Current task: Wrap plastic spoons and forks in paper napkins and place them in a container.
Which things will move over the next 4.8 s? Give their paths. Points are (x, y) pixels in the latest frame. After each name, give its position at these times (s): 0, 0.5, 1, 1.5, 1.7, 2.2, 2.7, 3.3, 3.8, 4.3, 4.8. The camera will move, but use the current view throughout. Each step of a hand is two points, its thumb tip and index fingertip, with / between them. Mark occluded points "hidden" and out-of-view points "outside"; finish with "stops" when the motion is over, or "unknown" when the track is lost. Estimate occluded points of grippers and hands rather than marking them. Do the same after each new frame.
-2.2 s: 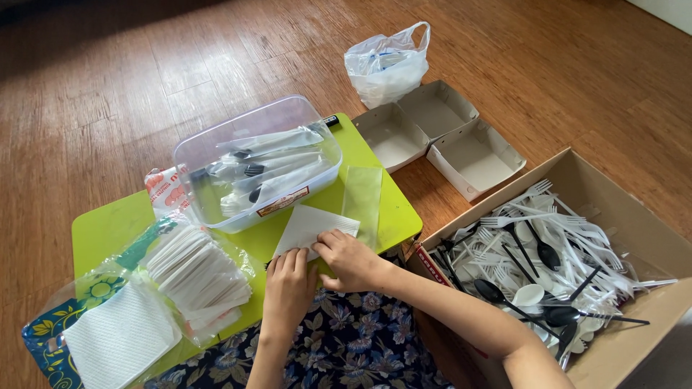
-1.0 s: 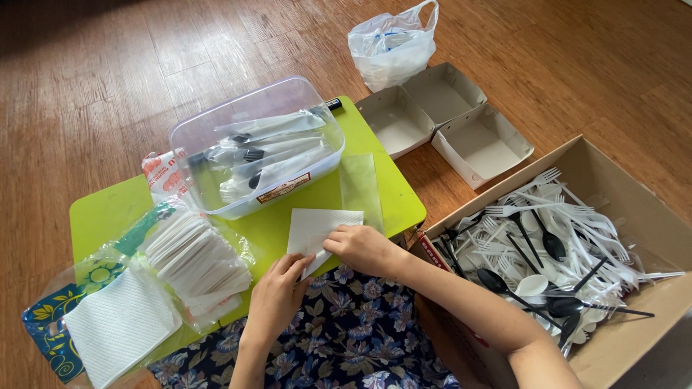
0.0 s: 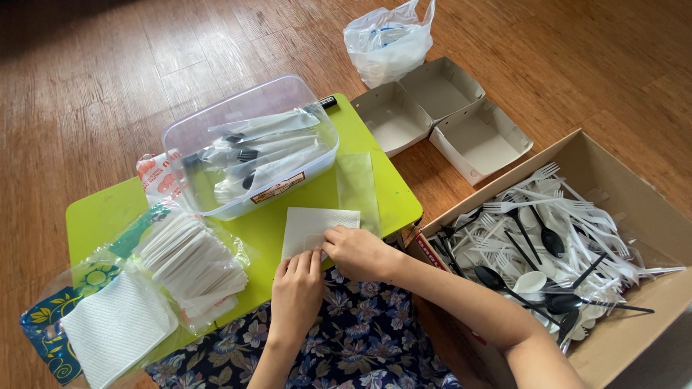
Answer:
white napkin with black plastic cutlery: (314, 239) (320, 243) (315, 248) (317, 243) (310, 241) (309, 249) (311, 253) (312, 250) stops
left hand: (318, 271)/(318, 250) (300, 287)/(313, 259) (314, 280)/(305, 265) (307, 277)/(299, 260) (300, 278)/(292, 262) (306, 284)/(299, 266) (315, 286)/(304, 271) (304, 288)/(308, 256) (300, 268)/(306, 263) (297, 265)/(299, 263) (291, 276)/(300, 258)
right hand: (335, 255)/(326, 250) (339, 255)/(335, 259) (338, 252)/(326, 247) (340, 246)/(329, 195) (342, 249)/(326, 191) (320, 258)/(321, 253) (331, 260)/(314, 251) (336, 258)/(321, 257) (329, 254)/(328, 251) (326, 246)/(329, 250) (326, 254)/(329, 251)

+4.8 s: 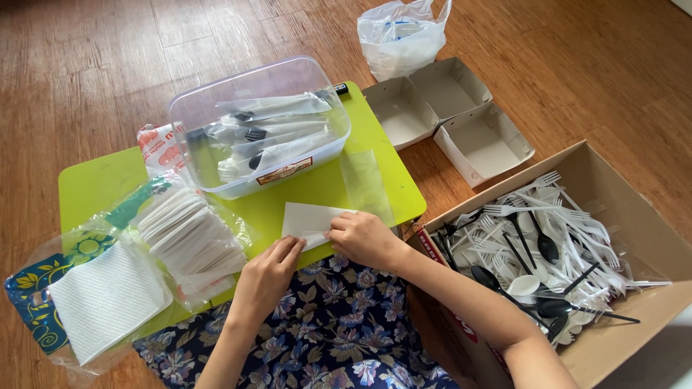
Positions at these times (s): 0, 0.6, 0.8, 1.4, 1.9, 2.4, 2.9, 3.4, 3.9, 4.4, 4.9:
white napkin with black plastic cutlery: (313, 232) (312, 235) (312, 239) (313, 240) (310, 239) (308, 244) (303, 245) (305, 243) (301, 241) (301, 261) (305, 276)
left hand: (291, 259)/(302, 242) (296, 260)/(304, 248) (295, 257)/(304, 249) (284, 255)/(292, 244) (298, 267)/(292, 248) (287, 267)/(290, 256) (283, 260)/(281, 250) (292, 260)/(290, 242) (308, 261)/(290, 238) (287, 275)/(289, 256) (291, 291)/(294, 274)
right hand: (328, 240)/(332, 238) (333, 231)/(335, 234) (335, 229)/(335, 233) (336, 227)/(336, 232) (333, 241)/(328, 233) (328, 236)/(325, 230) (329, 235)/(322, 229) (327, 233)/(323, 228) (311, 255)/(305, 228) (316, 259)/(302, 248) (314, 267)/(300, 260)

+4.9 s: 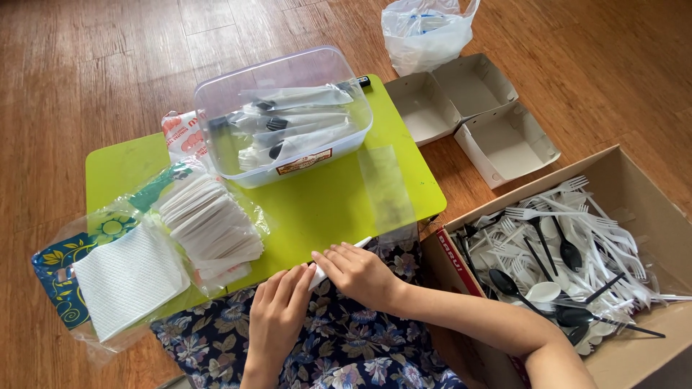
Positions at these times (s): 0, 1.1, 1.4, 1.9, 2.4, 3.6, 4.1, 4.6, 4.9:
white napkin with black plastic cutlery: (321, 271) (333, 172) (290, 139) (257, 140) (315, 199) (404, 240) (427, 207) (416, 182) (416, 181)
clear plastic sleeve: (387, 191) (387, 191) (387, 191) (387, 191) (387, 191) (387, 191) (360, 197) (346, 206) (331, 213)
left hand: (306, 285)/(310, 268) (318, 165)/(313, 155) (263, 139)/(260, 122) (237, 143)/(231, 131) (306, 196)/(301, 185) (375, 224)/(380, 212) (350, 223)/(340, 212) (355, 220)/(352, 203) (370, 211)/(365, 197)
right hand: (330, 263)/(316, 254) (307, 306)/(315, 270) (310, 358)/(307, 331) (303, 366)/(292, 327) (330, 272)/(330, 264) (415, 241)/(407, 227) (449, 213)/(451, 199) (438, 183)/(441, 173) (438, 181)/(442, 171)

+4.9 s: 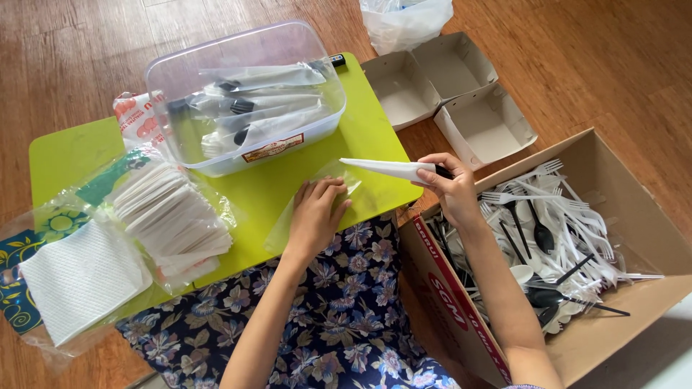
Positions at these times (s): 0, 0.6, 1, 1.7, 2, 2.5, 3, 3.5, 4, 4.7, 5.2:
white napkin with black plastic cutlery: (397, 170) (387, 178) (356, 167) (360, 178) (363, 177) (363, 189) (337, 187) (326, 183) (319, 216) (316, 227) (303, 239)
clear plastic sleeve: (309, 205) (293, 217) (284, 214) (281, 216) (281, 217) (290, 220) (289, 221) (306, 228) (308, 241) (302, 253) (298, 253)
left hand: (350, 202)/(344, 187) (314, 210)/(314, 207) (303, 205)/(301, 199) (295, 203)/(294, 200) (296, 203)/(295, 200) (310, 213)/(310, 212) (328, 211)/(308, 181) (311, 221)/(304, 194) (315, 220)/(293, 188) (294, 214)/(313, 212) (283, 213)/(295, 201)
right hand: (419, 170)/(423, 159) (407, 176)/(407, 166) (381, 164)/(382, 142) (378, 175)/(377, 152) (381, 173)/(380, 150) (375, 183)/(371, 160) (341, 185)/(337, 155) (327, 177)/(315, 147) (321, 194)/(310, 184) (316, 203)/(309, 198) (303, 198)/(299, 198)

